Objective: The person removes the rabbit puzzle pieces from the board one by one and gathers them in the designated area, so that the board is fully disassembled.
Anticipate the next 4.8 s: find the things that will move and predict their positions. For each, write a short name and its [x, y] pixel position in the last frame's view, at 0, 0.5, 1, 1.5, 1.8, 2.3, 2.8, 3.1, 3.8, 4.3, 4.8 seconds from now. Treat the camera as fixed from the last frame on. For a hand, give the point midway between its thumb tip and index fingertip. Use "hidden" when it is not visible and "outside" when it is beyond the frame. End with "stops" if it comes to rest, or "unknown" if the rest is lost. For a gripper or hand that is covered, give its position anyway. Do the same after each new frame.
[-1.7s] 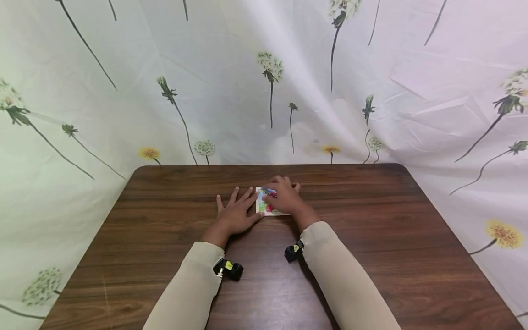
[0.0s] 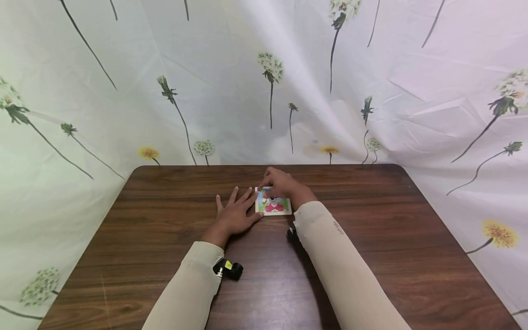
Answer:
green and blue corner puzzle piece: [262, 192] [262, 191] [261, 191] [261, 190] [261, 191] [262, 190] [263, 189] [264, 189] [275, 187] [289, 189] [294, 191]
right hand: [250, 193] [251, 193] [250, 192] [250, 193] [251, 192] [250, 191] [250, 191] [252, 188] [265, 185] [280, 187] [284, 189]

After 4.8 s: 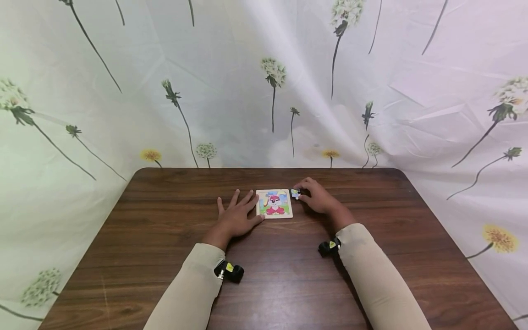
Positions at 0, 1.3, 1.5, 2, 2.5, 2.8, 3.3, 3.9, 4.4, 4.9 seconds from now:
right hand: [285, 192] [286, 195] [286, 193] [281, 191] [272, 192] [268, 193] stops

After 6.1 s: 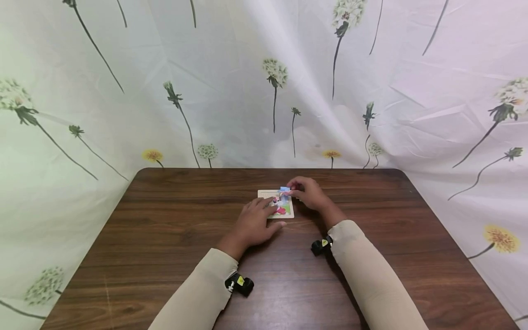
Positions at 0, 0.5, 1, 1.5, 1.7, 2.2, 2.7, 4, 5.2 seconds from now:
blue and pink edge puzzle piece: [285, 191] [295, 190] [304, 190] [311, 191] [312, 193] [312, 194] [312, 194] hidden hidden
left hand: [271, 214] [283, 221] stops
right hand: [277, 190] [288, 189] [298, 189] [305, 190] [305, 191] [304, 193] [303, 194] [292, 190] [274, 195]

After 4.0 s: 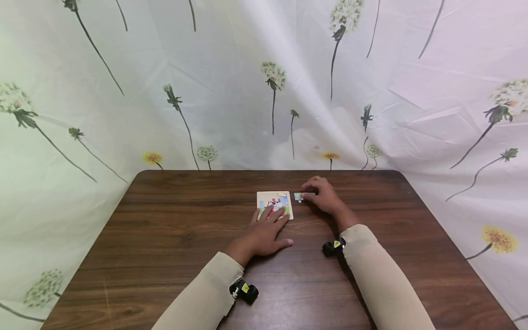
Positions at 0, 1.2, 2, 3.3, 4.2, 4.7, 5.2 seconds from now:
yellow and blue corner puzzle piece: [283, 197] [283, 197] [283, 197] [282, 197] [287, 194] [297, 193] [308, 193]
right hand: [291, 192] [273, 196] [274, 196] [272, 195] [278, 192] [289, 192] [299, 192]

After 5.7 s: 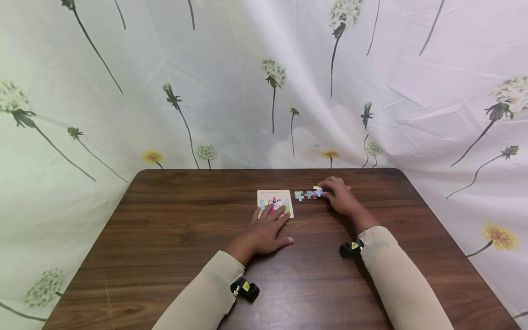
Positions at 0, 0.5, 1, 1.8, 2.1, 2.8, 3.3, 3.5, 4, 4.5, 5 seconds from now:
right hand: [309, 190] [315, 191] [316, 193] [316, 193] [314, 190] [291, 190] [282, 192] [275, 192] [260, 197] [258, 202] [258, 202]

